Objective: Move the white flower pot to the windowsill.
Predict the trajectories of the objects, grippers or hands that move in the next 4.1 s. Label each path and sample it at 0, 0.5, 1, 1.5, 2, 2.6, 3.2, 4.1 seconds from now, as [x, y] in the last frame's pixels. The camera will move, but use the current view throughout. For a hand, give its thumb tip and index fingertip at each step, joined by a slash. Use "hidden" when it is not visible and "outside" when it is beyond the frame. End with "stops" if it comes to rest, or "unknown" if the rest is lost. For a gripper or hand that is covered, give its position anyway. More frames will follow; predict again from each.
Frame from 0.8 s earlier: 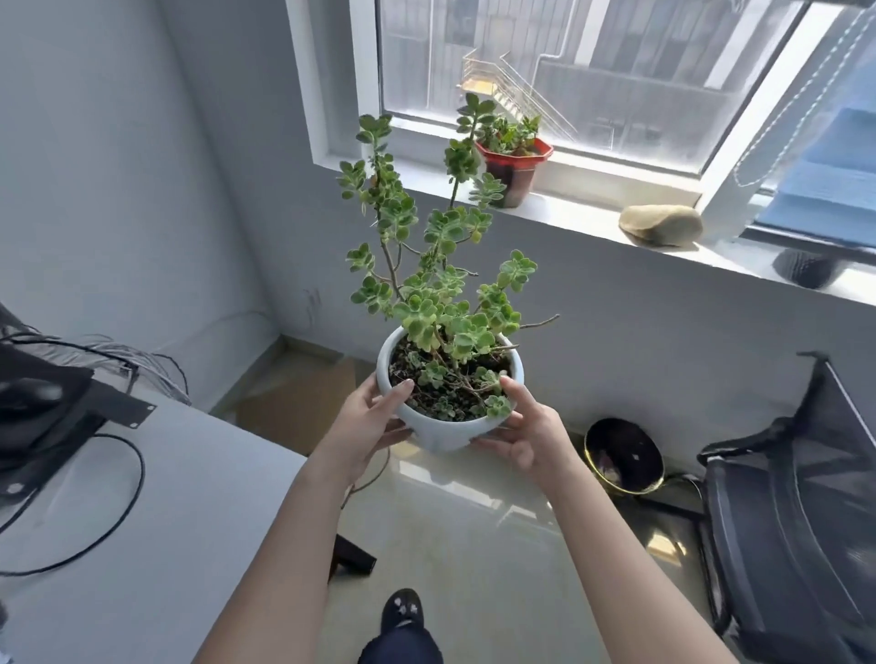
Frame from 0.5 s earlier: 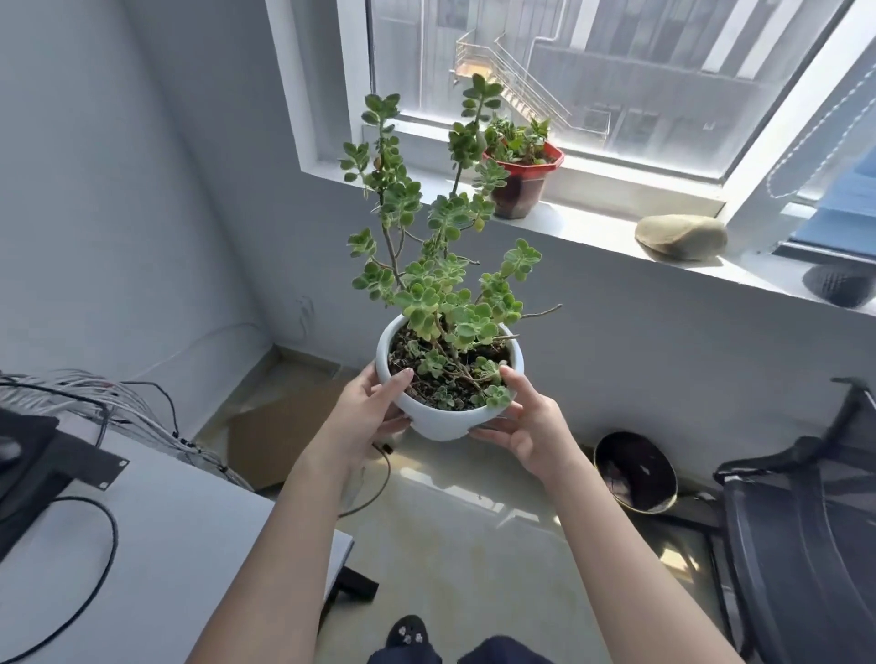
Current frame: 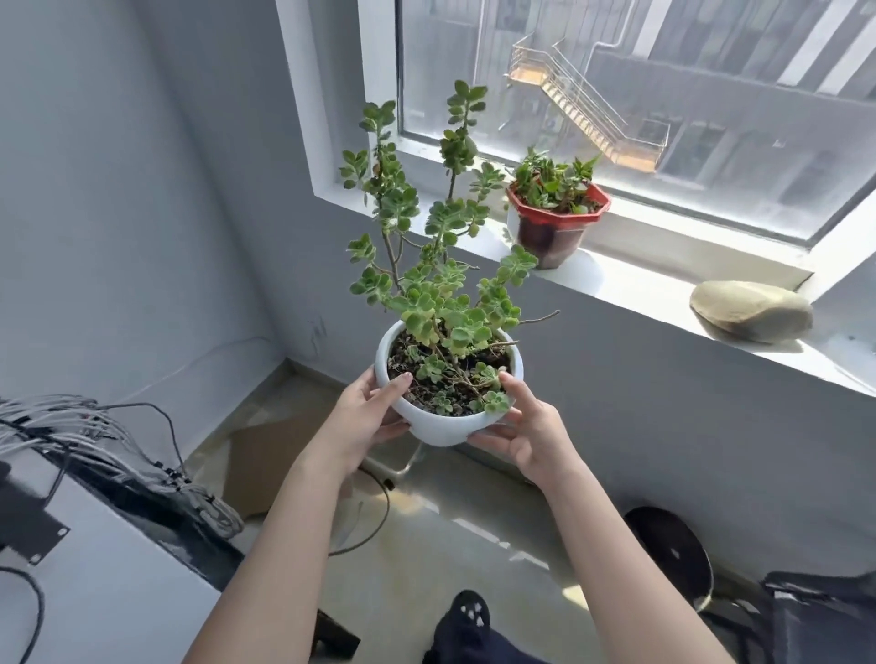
white flower pot with tall green plant: [448, 381] [448, 306] [421, 231] [416, 184] [425, 173] [434, 168] stops
left hand: [409, 375]/[408, 362] [415, 300]/[413, 294] [393, 221]/[393, 216] [386, 175]/[388, 181] [394, 156]/[398, 158] [405, 150]/[408, 155] [405, 152]/[409, 153] [403, 145]/[399, 161]
right hand: [493, 378]/[488, 391] [485, 299]/[479, 311] [457, 226]/[453, 239] [448, 182]/[446, 190] [454, 172]/[451, 184] [462, 166]/[457, 179] [462, 164]/[457, 177] [468, 154]/[456, 169]

